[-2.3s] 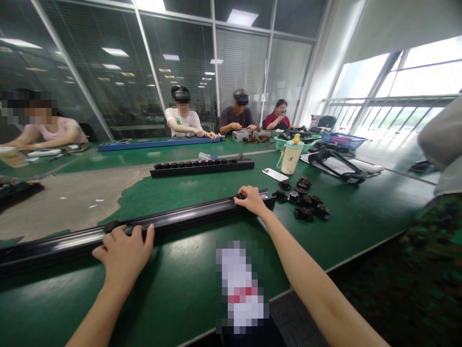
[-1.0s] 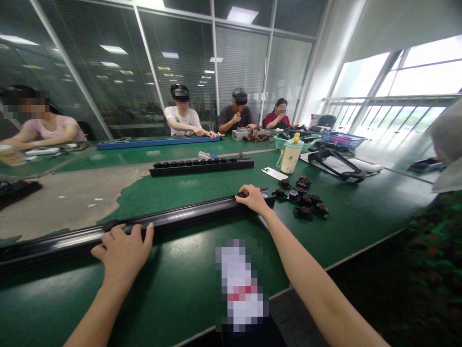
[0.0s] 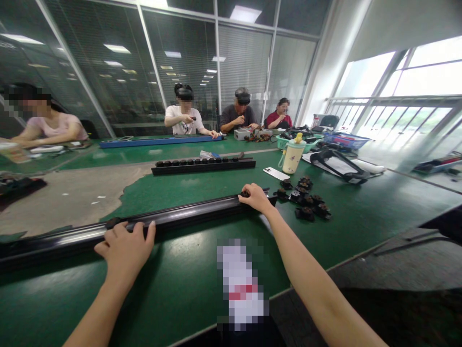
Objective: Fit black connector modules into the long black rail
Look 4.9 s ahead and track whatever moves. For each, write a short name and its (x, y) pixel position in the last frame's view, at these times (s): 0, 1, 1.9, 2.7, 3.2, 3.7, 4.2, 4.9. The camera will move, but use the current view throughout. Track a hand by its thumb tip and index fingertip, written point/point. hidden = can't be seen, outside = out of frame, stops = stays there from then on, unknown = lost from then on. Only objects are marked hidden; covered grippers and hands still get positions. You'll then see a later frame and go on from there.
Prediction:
black connector module: (245, 195) (247, 194) (248, 193) (249, 193) (250, 193) stops

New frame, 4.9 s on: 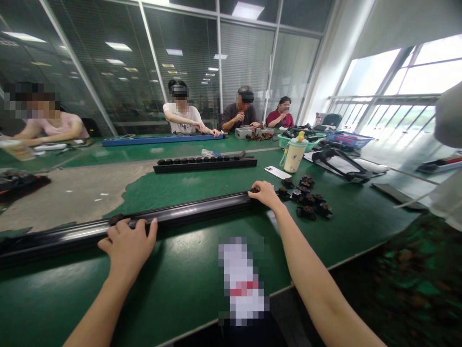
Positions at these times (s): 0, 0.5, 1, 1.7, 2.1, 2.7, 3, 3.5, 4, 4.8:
right hand: (249, 193)/(253, 192) (250, 193)/(253, 193) (251, 192)/(254, 192) (253, 192)/(255, 192) (253, 192)/(256, 191) (255, 191)/(257, 191) (256, 192)/(258, 191) (256, 191)/(261, 190) stops

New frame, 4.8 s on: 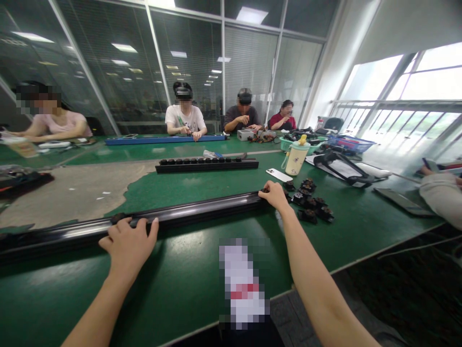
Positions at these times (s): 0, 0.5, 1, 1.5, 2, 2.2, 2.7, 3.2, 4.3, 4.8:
black connector module: (265, 190) (266, 190) (269, 190) (270, 190) (271, 189) (272, 189) (273, 189) (274, 189) (277, 188) (278, 188)
right hand: (260, 192)/(265, 192) (261, 192)/(266, 192) (264, 192)/(269, 191) (265, 192)/(270, 191) (266, 192)/(270, 191) (267, 192)/(271, 191) (267, 191)/(272, 190) (269, 191)/(273, 190) (272, 190)/(276, 190) (273, 190)/(277, 189)

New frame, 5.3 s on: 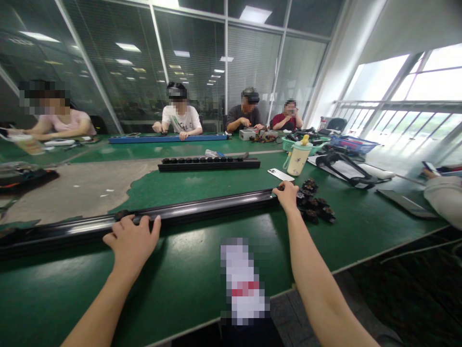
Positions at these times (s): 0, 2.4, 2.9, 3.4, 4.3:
black connector module: (281, 188) hidden hidden hidden (263, 189)
left hand: (158, 221)/(147, 222) (157, 224)/(146, 227) (156, 223)/(144, 225) (153, 221)/(142, 218) (128, 218)/(115, 221)

